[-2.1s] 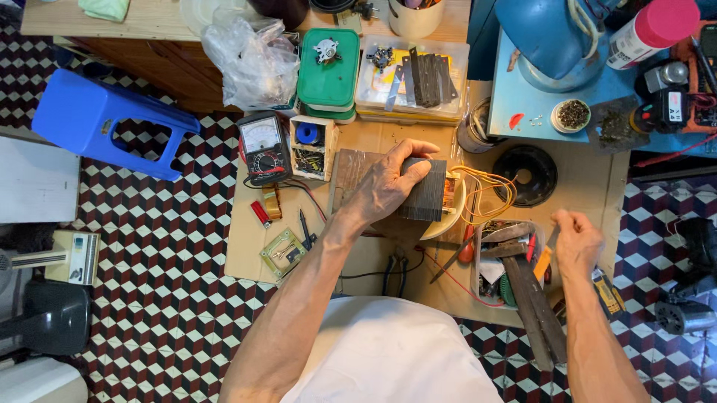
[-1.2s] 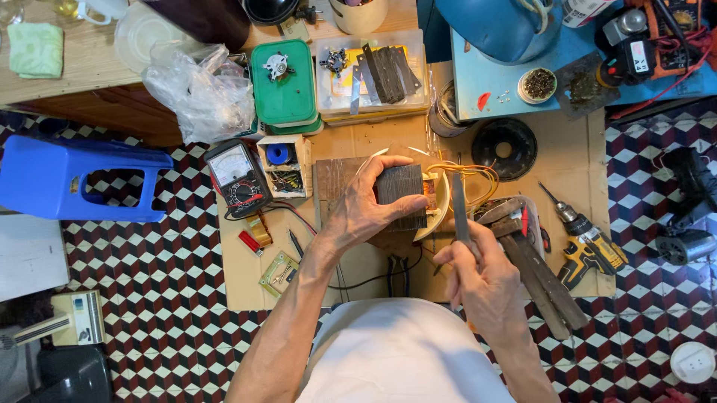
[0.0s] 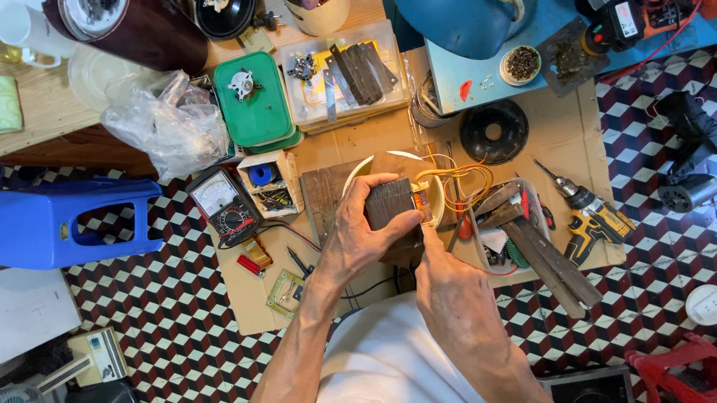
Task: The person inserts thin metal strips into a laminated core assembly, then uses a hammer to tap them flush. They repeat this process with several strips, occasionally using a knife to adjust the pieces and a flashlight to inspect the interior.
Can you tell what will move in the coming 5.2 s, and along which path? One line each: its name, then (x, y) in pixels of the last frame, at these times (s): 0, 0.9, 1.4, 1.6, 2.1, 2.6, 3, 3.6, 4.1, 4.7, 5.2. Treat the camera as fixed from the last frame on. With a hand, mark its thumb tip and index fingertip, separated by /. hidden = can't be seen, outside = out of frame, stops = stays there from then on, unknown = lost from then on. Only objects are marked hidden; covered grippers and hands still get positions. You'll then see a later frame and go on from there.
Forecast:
orange-handled knife: (423, 224) (421, 223) (419, 215) (435, 226) (434, 156) (431, 157) (431, 157) (438, 159) (428, 147) (428, 145) (434, 149)
laminated transformer core with yellow wires: (393, 206) (393, 203) (396, 210) (400, 221) stops
left hand: (417, 219)/(394, 181) (420, 212)/(392, 182) (415, 207)/(394, 184) (400, 189)/(392, 167) (395, 172)/(404, 163) (396, 163)/(401, 162) (401, 165)/(404, 164) (394, 163)/(400, 166) (397, 177)/(400, 172) (408, 187)/(400, 171) (400, 175)/(406, 170)
right hand: (428, 275)/(432, 225) (420, 266)/(429, 226) (420, 254)/(426, 211) (439, 251)/(442, 217) (413, 171)/(409, 173) (416, 176)/(408, 169) (417, 174)/(410, 170) (416, 174)/(409, 173) (410, 171)/(410, 177) stops

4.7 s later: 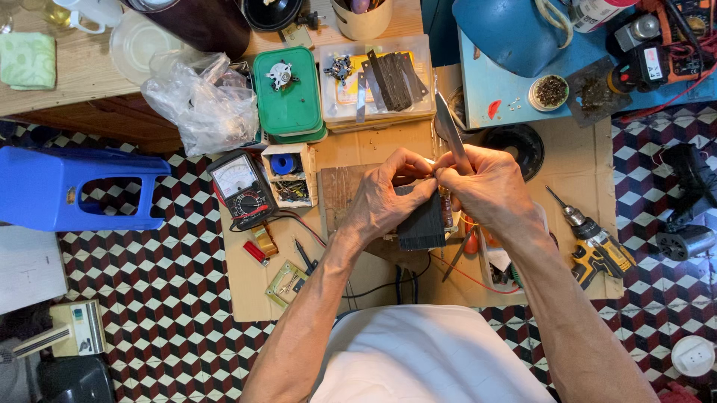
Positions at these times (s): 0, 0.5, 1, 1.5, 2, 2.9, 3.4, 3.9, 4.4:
orange-handled knife: (456, 148) (462, 152) (462, 150) (462, 150) (460, 166) (453, 173) (451, 165) (458, 170) (520, 166)
thin metal lamination strip: hidden hidden hidden hidden (428, 171) (384, 159) (356, 151) (368, 174) (380, 198)
left hand: (433, 184)/(426, 170) (427, 172)/(432, 169) (428, 176)/(435, 166) (428, 173)/(432, 164) (425, 161)/(427, 156) (425, 156)/(428, 145) (337, 117)/(348, 106) (338, 165)/(360, 158) (370, 149)/(393, 132)
right hand: (440, 173)/(435, 173) (438, 172)/(440, 175) (440, 172)/(442, 176) (442, 175)/(443, 179) (446, 183)/(437, 180) (450, 190)/(433, 173) (452, 179)/(434, 170) (435, 185)/(433, 177) (491, 168)/(468, 176)

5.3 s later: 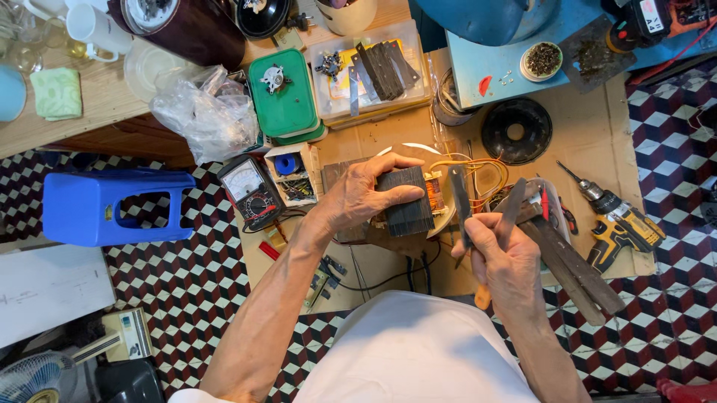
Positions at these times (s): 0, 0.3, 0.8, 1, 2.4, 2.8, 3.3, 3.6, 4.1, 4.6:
orange-handled knife: (502, 233) (487, 230) (464, 251) (455, 254) (420, 118) (473, 180) (445, 262) stops
thin metal lamination strip: (460, 207) (446, 205) (435, 208) (430, 208) (383, 67) hidden hidden hidden hidden hidden
left hand: (416, 195)/(418, 168) (417, 196)/(417, 161) (410, 190)/(415, 167) (407, 188)/(412, 168) (397, 187)/(404, 169) (402, 186)/(406, 168) (411, 192)/(409, 168) stops
right hand: (475, 224)/(465, 223) (456, 226)/(449, 223) (443, 236)/(445, 219) (438, 243)/(443, 216) (387, 85)/(393, 86) (468, 189)/(461, 163) (441, 240)/(435, 209) (439, 237)/(434, 206) stops

